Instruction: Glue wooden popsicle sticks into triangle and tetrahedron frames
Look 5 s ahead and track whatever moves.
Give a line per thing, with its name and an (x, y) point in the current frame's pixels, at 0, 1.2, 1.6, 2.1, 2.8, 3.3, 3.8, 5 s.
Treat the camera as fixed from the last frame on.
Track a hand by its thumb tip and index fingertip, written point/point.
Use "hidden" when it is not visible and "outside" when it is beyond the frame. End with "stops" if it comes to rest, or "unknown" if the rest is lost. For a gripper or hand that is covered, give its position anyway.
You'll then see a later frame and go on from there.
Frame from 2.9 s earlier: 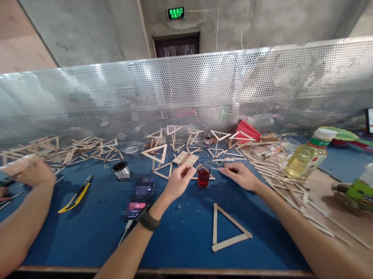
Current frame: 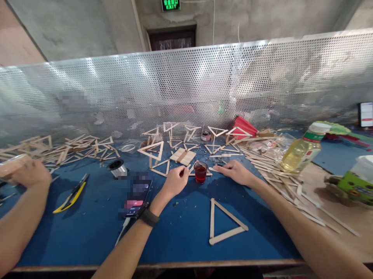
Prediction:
long thin wooden stick: hidden hidden hidden hidden (87, 184) (102, 177) (154, 136) (212, 154)
left hand: (190, 167)/(184, 178) (185, 167)/(187, 163) (136, 189)/(144, 197) (81, 185)/(85, 184) (87, 194)/(102, 188) (97, 194)/(107, 186) (223, 206)/(227, 207) (198, 147)/(198, 153)
right hand: (215, 169)/(234, 172) (216, 164)/(214, 161) (195, 176)/(190, 174) (89, 226)/(106, 204) (93, 211)/(99, 207) (110, 200)/(116, 197) (167, 161)/(171, 171) (219, 159)/(214, 152)

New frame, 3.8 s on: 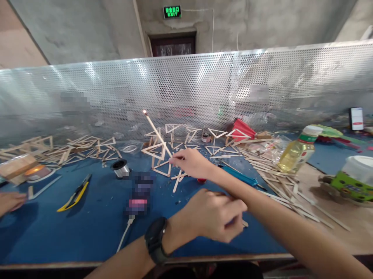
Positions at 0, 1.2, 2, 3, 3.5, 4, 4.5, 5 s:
long thin wooden stick: (159, 136) (214, 153) (218, 149) (230, 153) stops
left hand: (225, 201)/(229, 201) (201, 146)/(200, 153) (204, 177)/(189, 169) (209, 180)/(205, 171) stops
right hand: (172, 160)/(175, 169) (221, 158)/(215, 152) (219, 147)/(217, 150) (226, 152)/(222, 161) stops

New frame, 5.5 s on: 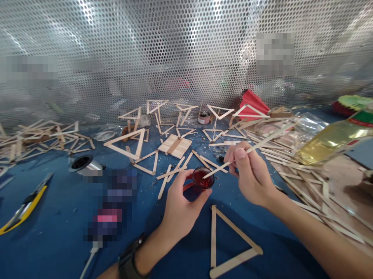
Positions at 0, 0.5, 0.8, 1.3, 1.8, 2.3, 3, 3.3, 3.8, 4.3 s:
small red glass candle: (203, 180) (198, 178) (194, 174) (192, 167) (193, 163) (189, 161) (190, 164) (192, 164) (189, 160) (190, 160)
long thin wooden stick: (247, 151) (246, 152) (245, 152) (232, 171) (237, 159) (225, 165) (224, 163) (224, 163) (224, 165) (221, 168)
left hand: (209, 189)/(201, 174) (207, 188)/(199, 172) (202, 182)/(195, 168) (202, 169)/(196, 158) (200, 174)/(197, 163) (195, 169)/(191, 159) (195, 174)/(189, 165) (197, 174)/(190, 164) (193, 170)/(188, 161) (193, 171)/(188, 160)
right hand: (237, 150)/(231, 162) (239, 151)/(230, 162) (241, 149)/(227, 148) (218, 157)/(213, 151) (224, 153)/(216, 146) (213, 159)/(205, 152) (214, 159)/(207, 151) (213, 161)/(208, 150) (214, 159)/(207, 151) (212, 162)/(203, 154)

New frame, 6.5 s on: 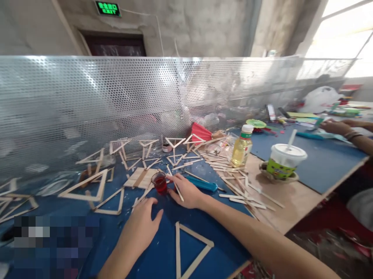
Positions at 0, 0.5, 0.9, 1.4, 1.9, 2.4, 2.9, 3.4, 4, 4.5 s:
long thin wooden stick: (177, 189) (177, 184) (177, 187) (178, 189) (176, 188) (176, 189) (173, 187) (186, 175) (180, 181) (178, 185)
lit candle in a round metal tin: hidden hidden hidden outside outside outside (153, 227) (157, 211) stops
right hand: (171, 191)/(165, 178) (171, 190)/(165, 177) (171, 191)/(166, 180) (171, 192)/(166, 181) (169, 199)/(166, 182) (165, 202)/(166, 183) (163, 195)/(167, 185) (179, 172)/(174, 170) (176, 180)/(176, 187) (174, 186)/(173, 194)

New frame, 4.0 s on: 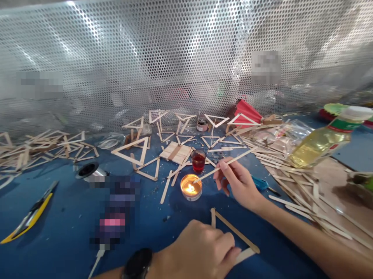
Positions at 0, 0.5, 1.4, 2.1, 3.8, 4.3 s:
long thin wooden stick: (224, 165) (219, 169) (221, 170) (221, 169) (233, 147) (240, 146)
left hand: (236, 255)/(223, 258) (234, 256)/(221, 258) (232, 255)/(219, 258) (231, 254)/(218, 258) (195, 181)/(195, 183) (204, 167)/(200, 154)
right hand: (222, 164)/(218, 170) (215, 169)/(211, 176) (214, 172)/(210, 178) (216, 170)/(212, 176) (232, 147)/(226, 150) (244, 142)/(238, 146)

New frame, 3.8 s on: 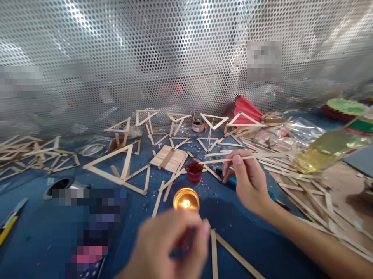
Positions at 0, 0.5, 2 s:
small red glass candle: (194, 170) (194, 169) (155, 216)
long thin wooden stick: (236, 159) (244, 158) (229, 174)
left hand: (190, 210)/(190, 210) (201, 182)/(196, 163) (163, 231)/(160, 204)
right hand: (235, 159)/(227, 161) (251, 153)/(242, 156) (225, 173)/(218, 178)

